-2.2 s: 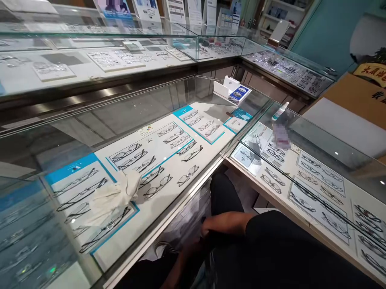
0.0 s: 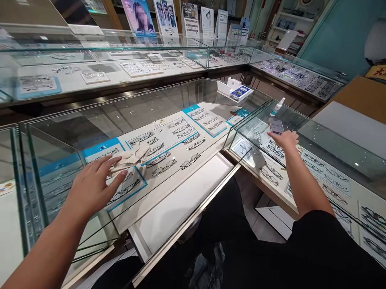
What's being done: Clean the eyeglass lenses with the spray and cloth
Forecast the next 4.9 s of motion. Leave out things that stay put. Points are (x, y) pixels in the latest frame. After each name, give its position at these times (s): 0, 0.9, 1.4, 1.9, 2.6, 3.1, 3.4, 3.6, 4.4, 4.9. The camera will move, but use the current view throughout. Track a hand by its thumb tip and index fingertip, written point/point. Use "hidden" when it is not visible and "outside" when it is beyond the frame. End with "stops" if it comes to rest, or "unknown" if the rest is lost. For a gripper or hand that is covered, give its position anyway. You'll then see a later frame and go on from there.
cream cleaning cloth: (131, 160) (131, 160) (131, 160) (89, 163) (58, 182) stops
bunch of pink-framed eyeglasses: (213, 124) (213, 124) (213, 124) (213, 124) (213, 124) (215, 124) (217, 125) (216, 125) (215, 176) (168, 163)
left hand: (125, 169)/(120, 158) (122, 168)/(120, 158) (132, 168)/(128, 153) (86, 171)/(76, 168) (217, 156)/(219, 155) (221, 129)/(216, 128) (219, 126)/(217, 126) (216, 128)/(217, 129) (214, 182)/(211, 184) (159, 172)/(159, 173)
right hand: (267, 132)/(286, 133) (275, 130)/(284, 127) (257, 130)/(263, 126) (200, 169)/(200, 168) (212, 118)/(219, 121) (218, 108)/(222, 114) (218, 110)/(221, 114) stops

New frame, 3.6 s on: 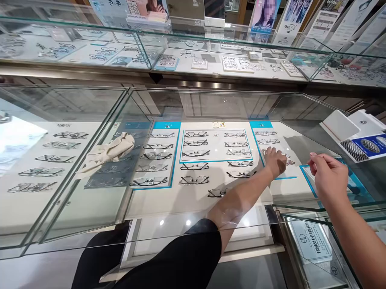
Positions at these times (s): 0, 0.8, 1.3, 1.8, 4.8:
bunch of pink-framed eyeglasses: (283, 159) (242, 258) (183, 232) (172, 175) (157, 192)
left hand: (281, 162)/(281, 163) (236, 257)/(231, 255) (175, 220)/(176, 218) (167, 175)/(164, 176) (107, 156)/(103, 154)
right hand: (309, 155)/(310, 165) (303, 152)/(303, 158) stops

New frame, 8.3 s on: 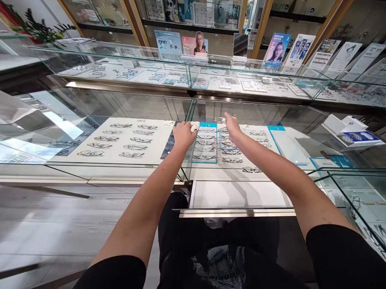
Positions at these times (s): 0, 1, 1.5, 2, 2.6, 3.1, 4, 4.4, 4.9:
bunch of thin metal eyeglasses: (222, 123) (223, 127) (230, 128) stops
bunch of black-framed eyeglasses: (264, 155) (264, 155) (264, 155) (264, 155) (264, 155) (261, 155) (243, 186) (256, 157) (260, 142)
right hand: (223, 111)/(221, 117) (219, 111)/(219, 115) (224, 115)/(223, 119) (258, 184)/(261, 191) (270, 159)/(268, 158) (267, 158)/(265, 159) (251, 189)/(250, 189) (264, 161)/(263, 163) (270, 143)/(267, 147)

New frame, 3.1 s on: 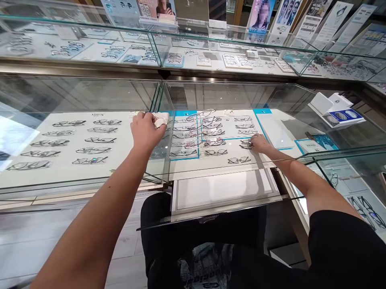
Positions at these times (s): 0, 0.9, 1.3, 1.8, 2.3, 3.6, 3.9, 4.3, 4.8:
bunch of black-framed eyeglasses: (247, 144) (227, 185) (238, 158) (244, 132) (242, 131) (249, 135) stops
left hand: (162, 126)/(158, 122) (164, 123)/(161, 120) (165, 123)/(161, 119) (167, 123)/(160, 115) (167, 122)/(160, 114) (171, 125)/(157, 114) (169, 127)/(154, 113) (170, 129)/(151, 111) (171, 127)/(154, 112)
right hand: (253, 145)/(252, 147) (237, 184)/(236, 184) (248, 157)/(247, 160) (255, 132)/(252, 136) (252, 133)/(248, 134) unknown

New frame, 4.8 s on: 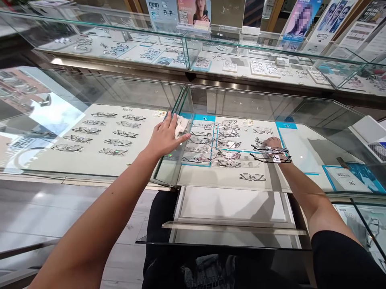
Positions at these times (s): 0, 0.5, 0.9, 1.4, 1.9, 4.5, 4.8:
bunch of dark thin-rimmed eyeglasses: (262, 145) (234, 163) (220, 223) (260, 131) (261, 130) (269, 138) (269, 138)
thin wire-framed eyeglasses: (262, 131) (262, 131) (262, 131) hidden hidden hidden (212, 206)
right hand: (267, 145)/(265, 148) (236, 168)/(235, 165) (232, 228)/(231, 232) (267, 135)/(266, 136) (267, 136)/(266, 135) unknown

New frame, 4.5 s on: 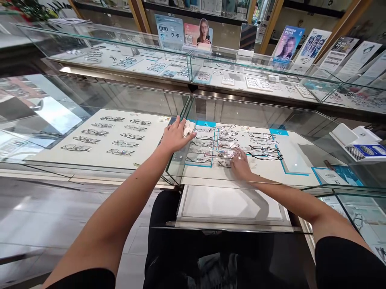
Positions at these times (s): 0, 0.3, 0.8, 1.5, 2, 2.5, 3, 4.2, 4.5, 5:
thin wire-framed eyeglasses: hidden (213, 205) (262, 124) (258, 128) stops

